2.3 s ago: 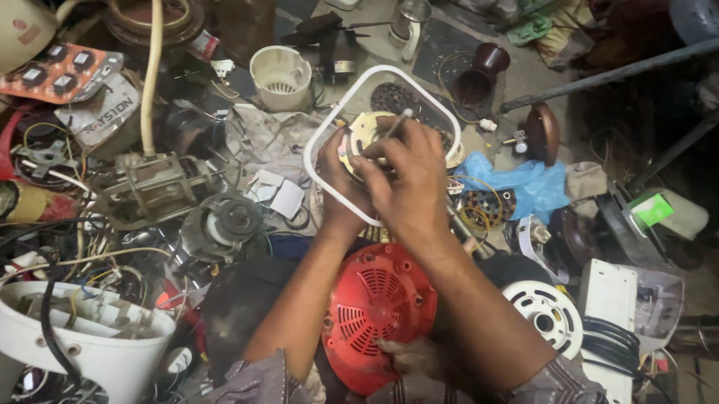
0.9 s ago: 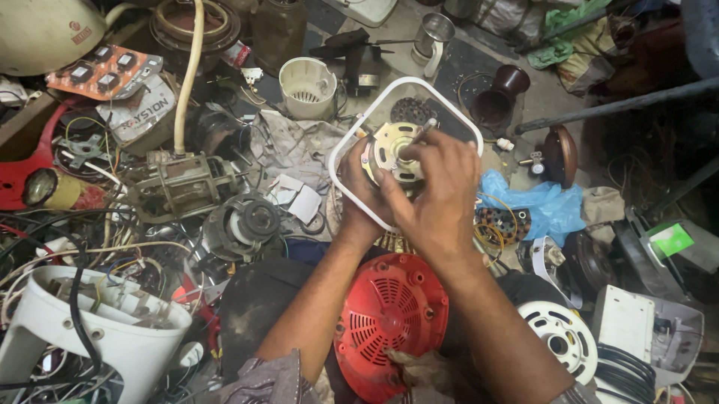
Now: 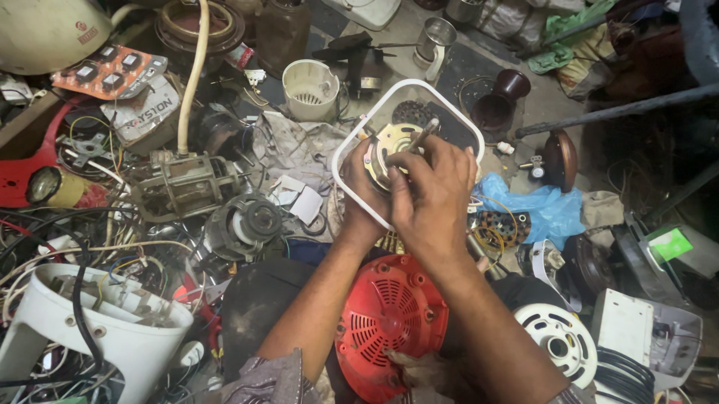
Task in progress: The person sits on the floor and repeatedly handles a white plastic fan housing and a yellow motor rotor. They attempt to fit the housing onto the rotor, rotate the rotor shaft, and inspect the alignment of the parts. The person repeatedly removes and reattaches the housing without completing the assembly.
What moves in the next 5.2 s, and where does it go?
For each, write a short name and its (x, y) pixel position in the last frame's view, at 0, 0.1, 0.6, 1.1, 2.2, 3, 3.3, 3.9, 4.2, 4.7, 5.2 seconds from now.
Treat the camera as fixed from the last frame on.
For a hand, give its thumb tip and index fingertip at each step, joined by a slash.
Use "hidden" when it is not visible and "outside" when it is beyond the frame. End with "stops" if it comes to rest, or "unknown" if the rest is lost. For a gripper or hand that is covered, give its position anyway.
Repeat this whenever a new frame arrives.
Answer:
yellow metal fan motor with white loop handle: (399, 155) (399, 154) (398, 153) (397, 153) (400, 149) (396, 154) (394, 152) (394, 151) (393, 153) (399, 157) (383, 170)
white round slotted plastic fan housing: (555, 346) (555, 346) (555, 346) (555, 346) (555, 346) (555, 346) (555, 346) (551, 328) (581, 308) (589, 221) (414, 148)
left hand: (408, 175)/(368, 138) (407, 177)/(365, 138) (412, 179)/(366, 139) (404, 173)/(366, 137) (418, 189)/(363, 134) (418, 184)/(365, 138) (419, 185)/(366, 138) (418, 184)/(365, 134) (419, 184)/(368, 134) (425, 189)/(368, 133) (420, 197)/(368, 141)
right hand: (391, 175)/(395, 160) (391, 177)/(392, 161) (394, 176)/(394, 158) (391, 172)/(397, 160) (548, 195)/(551, 189) (604, 342)/(602, 329) (618, 338)/(610, 326) (566, 347)/(570, 321) (592, 311)/(578, 287) (611, 227)/(591, 194) (448, 168)/(453, 118)

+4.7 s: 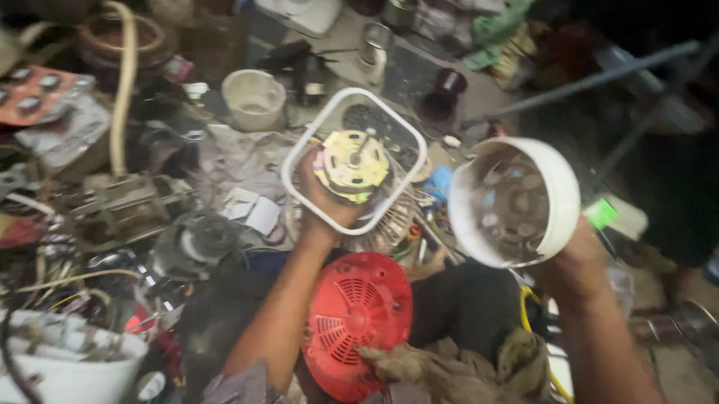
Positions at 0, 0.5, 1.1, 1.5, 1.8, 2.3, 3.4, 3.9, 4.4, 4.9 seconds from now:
yellow metal fan motor with white loop handle: (353, 164) (339, 177) (334, 187) (338, 195) (337, 187) (338, 185) (352, 172) (349, 165) (339, 167) (353, 174)
white round slotted plastic fan housing: (515, 202) (362, 148) (344, 156) (347, 164) (345, 162) (345, 164) (356, 161) (351, 151) (340, 155) (356, 116)
left hand: (381, 191)/(321, 143) (378, 199)/(322, 151) (375, 203)/(320, 153) (383, 205)/(323, 150) (384, 203)/(329, 148) (382, 199)/(332, 145) (377, 194)/(336, 146) (379, 186)/(340, 146) (383, 187)/(351, 143) (384, 194)/(350, 148)
right hand: (542, 208)/(524, 180) (393, 168)/(391, 122) (379, 170)/(362, 133) (373, 177)/(361, 140) (365, 169)/(350, 136) (364, 171)/(352, 143) (497, 73)/(484, 49) (483, 145)/(479, 119) (348, 168)/(355, 123) (386, 123)/(400, 91)

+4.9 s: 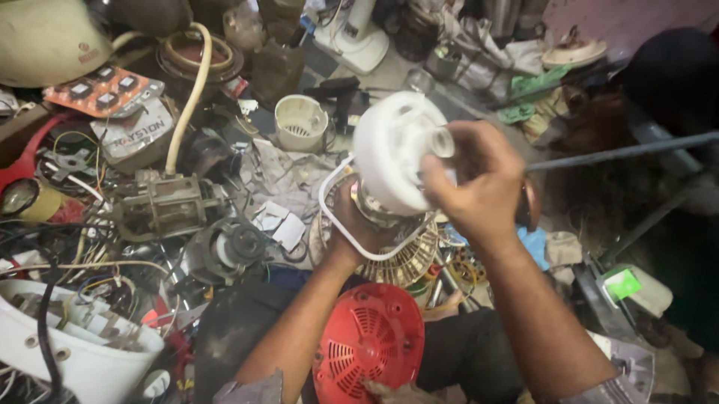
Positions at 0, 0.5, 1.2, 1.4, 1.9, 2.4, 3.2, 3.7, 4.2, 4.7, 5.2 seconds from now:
yellow metal fan motor with white loop handle: (382, 202) (370, 187) (372, 187) (373, 187) (379, 189) (378, 188) (376, 189) (378, 187) (362, 209) stops
white round slotted plastic fan housing: (404, 150) (560, 195) (554, 193) (554, 192) (560, 185) (549, 189) (544, 190) (538, 181) (376, 171) (375, 190) (371, 190)
left hand: (410, 225)/(382, 178) (398, 218)/(351, 172) (403, 218)/(356, 172) (403, 219)/(356, 173) (401, 221)/(357, 174) (401, 218)/(357, 172) (400, 219)/(357, 174) (403, 220)/(358, 172) (397, 220)/(376, 180) (403, 230)/(376, 183) (404, 225)/(383, 181)
right hand: (428, 159)/(443, 132) (586, 198)/(556, 177) (569, 209)/(552, 202) (570, 208)/(556, 204) (588, 193)/(565, 174) (584, 193)/(557, 172) (572, 198)/(549, 180) (570, 192)/(548, 164) (378, 171)/(389, 144) (375, 189)/(390, 167) (375, 200)/(387, 174)

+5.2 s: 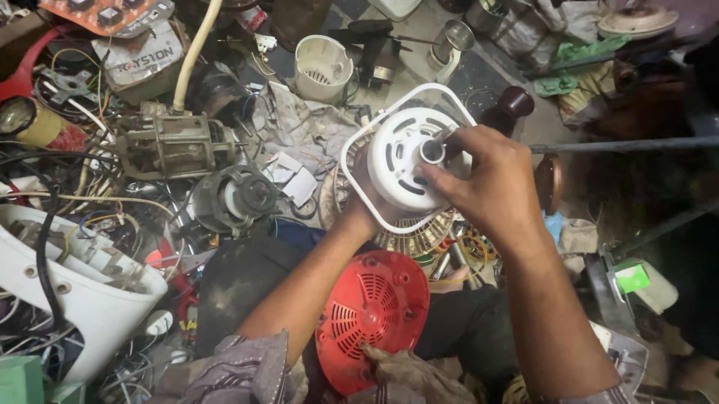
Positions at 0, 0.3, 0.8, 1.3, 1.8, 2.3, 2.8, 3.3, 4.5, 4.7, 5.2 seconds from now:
yellow metal fan motor with white loop handle: (399, 171) (403, 163) (414, 157) (420, 160) (425, 162) (425, 169) (421, 176) (423, 168) (420, 164) stops
white round slotted plastic fan housing: (418, 157) (420, 150) (427, 152) (428, 165) (435, 166) (438, 163) (486, 171) (527, 332) (512, 325) stops
left hand: (444, 200)/(429, 146) (444, 186)/(429, 139) (443, 175)/(432, 125) (455, 188)/(451, 131) (457, 198)/(455, 133) (449, 211)/(447, 143) (428, 198)/(403, 146) (432, 196)/(390, 134) (419, 191)/(386, 145) stops
right hand: (421, 169)/(440, 141) (422, 163)/(445, 139) (429, 171)/(447, 134) (429, 182)/(456, 148) (441, 181)/(462, 147) (443, 177)/(466, 145) (510, 181)/(544, 158) (527, 347)/(548, 325) (409, 193)/(460, 144) (405, 192)/(462, 141) (410, 190)/(455, 181)

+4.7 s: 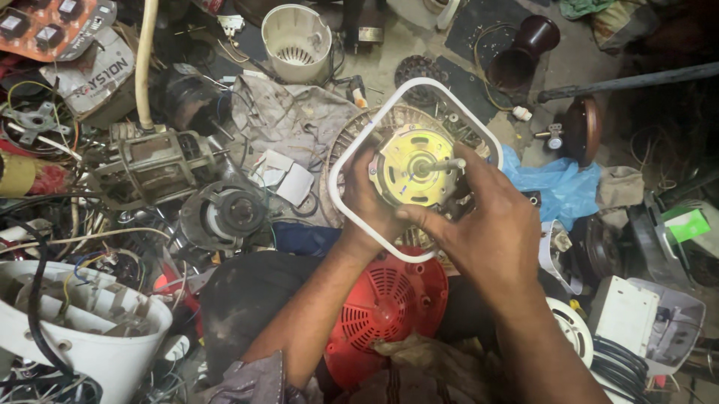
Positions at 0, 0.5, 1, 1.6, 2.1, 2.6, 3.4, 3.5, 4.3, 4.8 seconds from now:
left hand: (427, 196)/(372, 149) (425, 192)/(373, 146) (434, 204)/(373, 145) (437, 205)/(373, 144) (437, 205)/(375, 146) (436, 204)/(372, 144) (437, 207)/(370, 142) (438, 203)/(370, 140) (431, 195)/(377, 143) (432, 197)/(373, 140)
right hand: (398, 216)/(461, 144) (405, 210)/(459, 191) (421, 211)/(460, 194) (429, 202)/(457, 186) (429, 204)/(460, 186) (428, 203)/(459, 185) (430, 204)/(461, 187) (431, 204)/(461, 189) (422, 208)/(459, 186) (423, 206)/(456, 187)

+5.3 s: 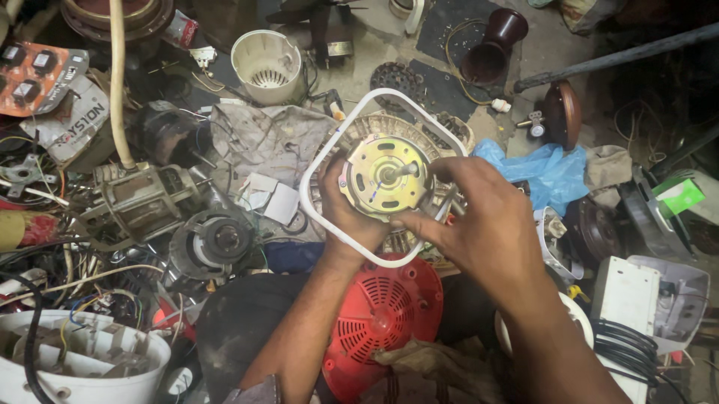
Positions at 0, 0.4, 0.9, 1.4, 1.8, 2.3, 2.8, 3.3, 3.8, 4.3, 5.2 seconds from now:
yellow metal fan motor with white loop handle: (385, 176) (385, 176) (378, 172) (388, 176) (376, 181) (371, 182) (379, 178) (383, 178) (382, 181) (380, 178) (391, 185)
white round slotted plastic fan housing: (545, 330) (545, 330) (542, 325) (513, 154) (402, 172) (394, 170) (390, 169) (388, 178) (389, 178) (387, 175) (396, 180)
left hand: (411, 203)/(344, 158) (409, 204)/(343, 157) (406, 203)/(339, 154) (415, 214)/(346, 159) (408, 201)/(346, 158) (413, 203)/(346, 157) (416, 199)/(353, 153) (418, 208)/(385, 146) stops
right hand: (397, 220)/(434, 166) (560, 269)/(587, 238) (544, 344)/(569, 305) (545, 193)/(606, 126) (418, 184)/(440, 128) (411, 182)/(433, 127) (406, 187)/(430, 132) (400, 196)/(418, 142) (393, 201)/(412, 139) (541, 218)/(536, 212) (405, 154)/(398, 143)

